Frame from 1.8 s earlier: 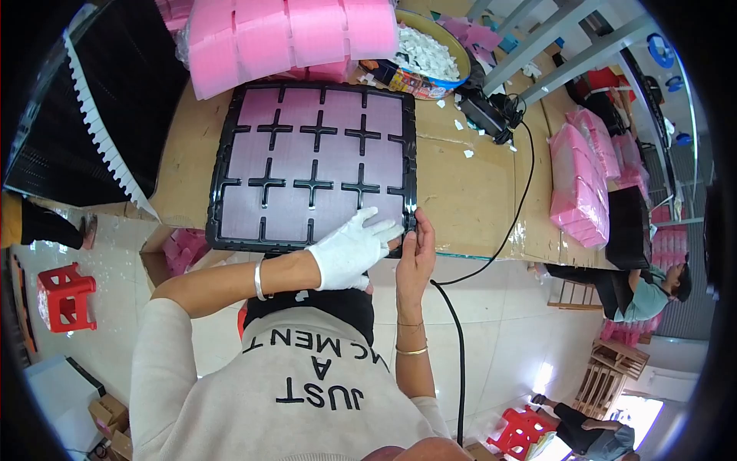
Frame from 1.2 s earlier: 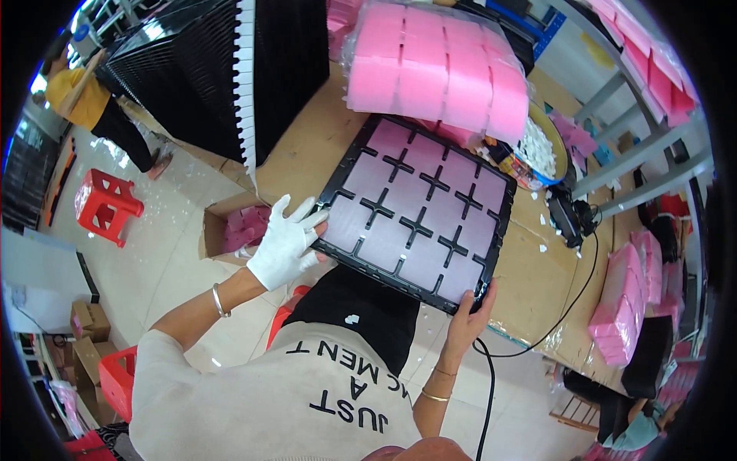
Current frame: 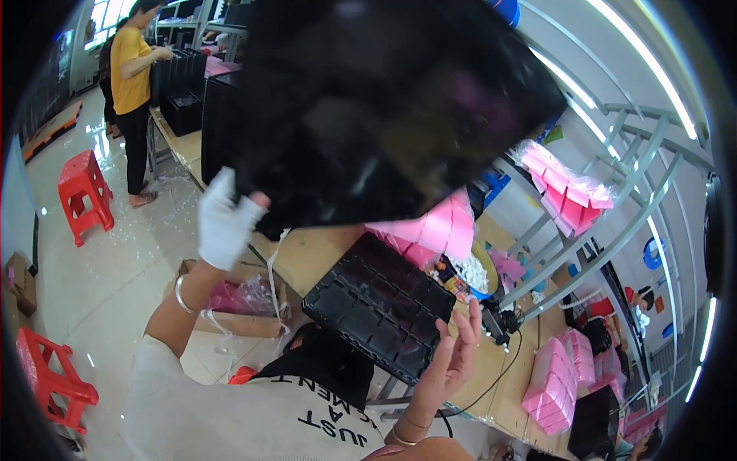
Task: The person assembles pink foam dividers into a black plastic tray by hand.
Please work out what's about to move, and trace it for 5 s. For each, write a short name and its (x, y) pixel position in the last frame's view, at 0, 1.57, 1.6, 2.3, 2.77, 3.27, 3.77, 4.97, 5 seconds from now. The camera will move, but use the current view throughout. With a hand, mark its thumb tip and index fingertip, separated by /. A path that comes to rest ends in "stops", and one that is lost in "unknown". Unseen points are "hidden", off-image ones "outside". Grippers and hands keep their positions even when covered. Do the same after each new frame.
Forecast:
black plastic tray with pink foam: (380, 104) (295, 97) (295, 97) hidden hidden hidden hidden hidden hidden
white strip of adhesive tabs: hidden (314, 162) (316, 164) (321, 210) (314, 205) (299, 223) (364, 242) (338, 220) (335, 222)
small white adhesive tab: hidden hidden hidden hidden (350, 274) (372, 256) hidden hidden hidden
left hand: (260, 193)/(253, 179) (262, 170)/(262, 159) (251, 196)/(255, 189) (319, 310)/(315, 313) (306, 285)/(305, 288) (281, 313)/(274, 318) (313, 313)/(303, 316) (318, 299)/(316, 302) (317, 296)/(315, 299)
right hand: (451, 338)/(471, 311) (287, 240)/(283, 242) (288, 244)/(283, 247) (326, 307)/(326, 310) (361, 272)/(363, 272) (376, 253)/(378, 249) (375, 252)/(379, 246) (327, 306)/(330, 302) (327, 306)/(329, 303)

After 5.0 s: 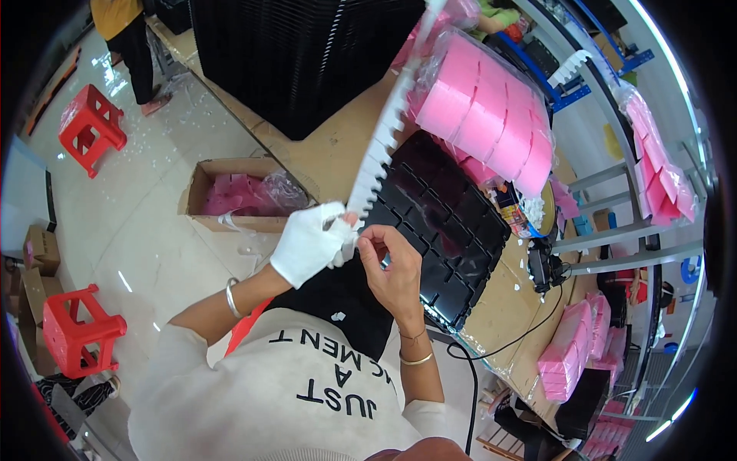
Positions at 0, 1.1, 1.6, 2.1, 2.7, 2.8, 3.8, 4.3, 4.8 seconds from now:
white strip of adhesive tabs: (386, 129) (265, 139) (274, 135) (329, 145) (287, 117) (265, 105) (398, 195) (354, 181) (348, 124)
small white adhesive tab: hidden hidden hidden (373, 290) (453, 311) (450, 312) (419, 335) hidden hidden
small white adhesive tab: hidden hidden hidden hidden hidden hidden hidden (393, 315) (486, 256)
left hand: (351, 222)/(348, 224) (301, 240)/(296, 240) (330, 245)/(329, 240) (363, 280)/(364, 275) (311, 269)/(312, 264) (301, 270)/(300, 266) (379, 295)/(377, 284) (391, 306)/(387, 298) (325, 250)/(323, 247)
right hand: (362, 239)/(366, 234) (366, 225)/(370, 225) (363, 261)/(367, 258) (382, 289)/(386, 283) (460, 309)/(463, 308) (461, 307)/(463, 306) (425, 335)/(429, 333) (400, 313)/(404, 308) (496, 256)/(497, 255)

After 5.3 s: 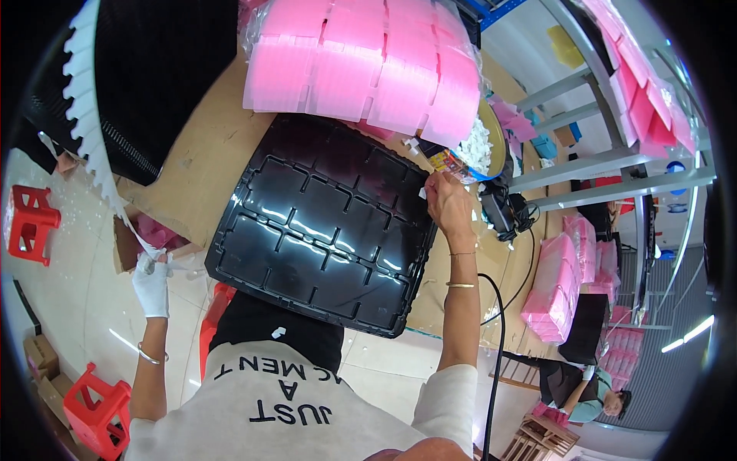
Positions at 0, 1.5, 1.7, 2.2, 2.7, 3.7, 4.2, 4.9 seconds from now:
pink foam divider sheet: hidden (362, 50) (366, 49) (370, 52) (365, 148) (352, 209) (333, 249) (329, 236)
white strip of adhesive tabs: (90, 133) (166, 98) (92, 71) stops
left hand: (163, 255)/(163, 253) (147, 226)/(125, 218) (168, 212)/(162, 207) (276, 108)/(285, 63) (238, 178)/(250, 168) (244, 219)/(258, 218) (245, 236)/(251, 221) (300, 142)/(292, 141)
right hand: (431, 186)/(433, 184) (480, 139)/(487, 133) (454, 133)/(471, 128) (479, 126)/(496, 116) (447, 241)/(450, 224) (421, 275)/(421, 273) (449, 288)/(446, 283) (408, 197)/(412, 193)

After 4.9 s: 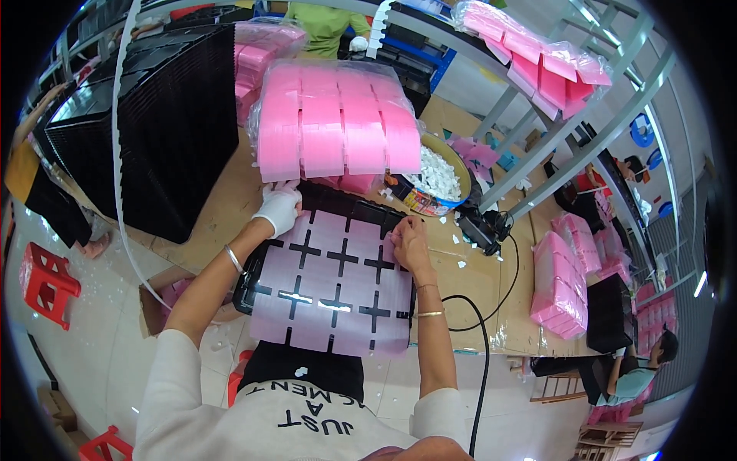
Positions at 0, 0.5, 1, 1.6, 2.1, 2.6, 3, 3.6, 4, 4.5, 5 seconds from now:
black plastic tray: (329, 263) (329, 263) (329, 263) (329, 263) (335, 265) (337, 265) (337, 266) (332, 265) (340, 265) (282, 215) (67, 102)
pink foam divider sheet: (334, 282) (333, 266) (332, 267) (333, 264) (335, 266) (337, 266) (337, 266) (332, 265) (340, 265) hidden hidden
left hand: (298, 209)/(291, 208) (302, 194)/(298, 191) (320, 228)/(311, 200) (293, 237)/(282, 208) (259, 318)/(257, 293) (273, 325)/(278, 302) (272, 288)/(256, 239) (249, 287)/(254, 242) (268, 317)/(268, 284) (157, 275)/(149, 267) (50, 127)/(58, 131)
right hand: (393, 238)/(396, 233) (400, 225)/(402, 215) (378, 244)/(395, 223) (400, 263)/(417, 241) (363, 352)/(375, 329) (364, 348)/(370, 333) (390, 328)/(415, 309) (398, 331)/(412, 301) (414, 326)/(413, 304) (391, 400)/(388, 399) (288, 133)/(274, 123)

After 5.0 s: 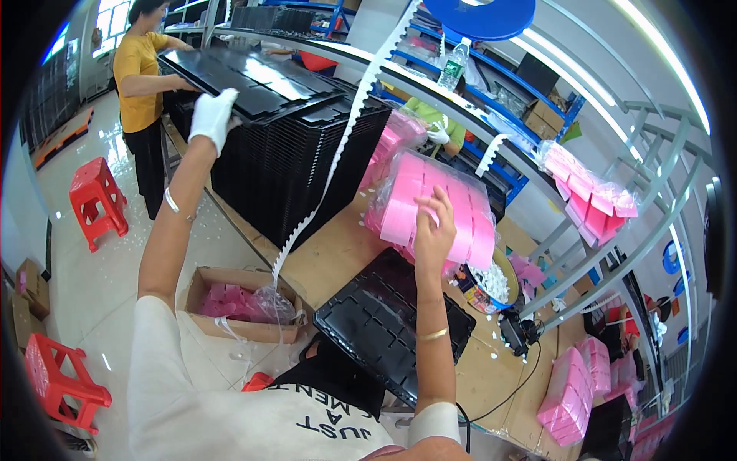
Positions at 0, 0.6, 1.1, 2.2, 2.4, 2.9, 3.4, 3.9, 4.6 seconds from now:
black plastic tray: (253, 81) (302, 92) (308, 100) hidden hidden hidden hidden hidden hidden
white strip of adhesive tabs: (351, 121) (351, 121) (351, 121) (315, 218) (309, 214) (333, 215) (310, 214) (321, 214) (315, 230)
small white adhesive tab: hidden hidden hidden hidden (331, 346) (395, 272) (395, 272) hidden hidden
left hand: (234, 87)/(234, 96) (287, 106)/(285, 94) (268, 212)/(261, 205) (321, 332)/(319, 341) (328, 331)/(324, 341) (328, 333)/(326, 340) (332, 334)/(327, 343) (332, 335)/(328, 341) (330, 335)/(331, 348)
right hand: (423, 210)/(418, 199) (360, 118)/(360, 108) (339, 225)/(345, 206) (329, 345)/(332, 341) (335, 341)/(339, 341) (398, 267)/(402, 267) (401, 269)/(404, 265) (383, 278)/(383, 276) (341, 338)/(343, 335)

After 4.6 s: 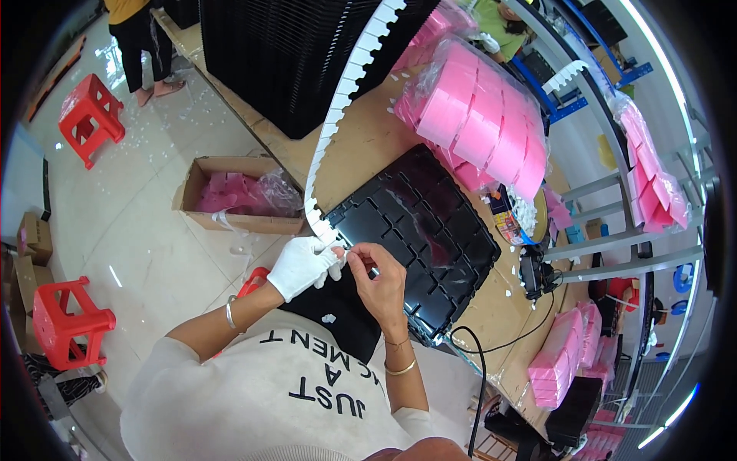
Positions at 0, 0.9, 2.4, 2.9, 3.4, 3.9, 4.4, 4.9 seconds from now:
white strip of adhesive tabs: (334, 115) (336, 124) (409, 191) (377, 183) (422, 212) (421, 216) (438, 218) (443, 226)
left hand: (340, 248)/(339, 262) (325, 253)/(321, 251) (370, 287)/(369, 284) (320, 289)/(320, 283) (373, 308)/(372, 299) (395, 297)/(396, 293) stops
right hand: (353, 254)/(356, 251) (360, 229)/(364, 227) (381, 296)/(384, 294) (437, 320)/(439, 320) (433, 316)/(436, 316) (434, 314)/(437, 313) (439, 322)/(441, 321) (439, 315)/(442, 314)

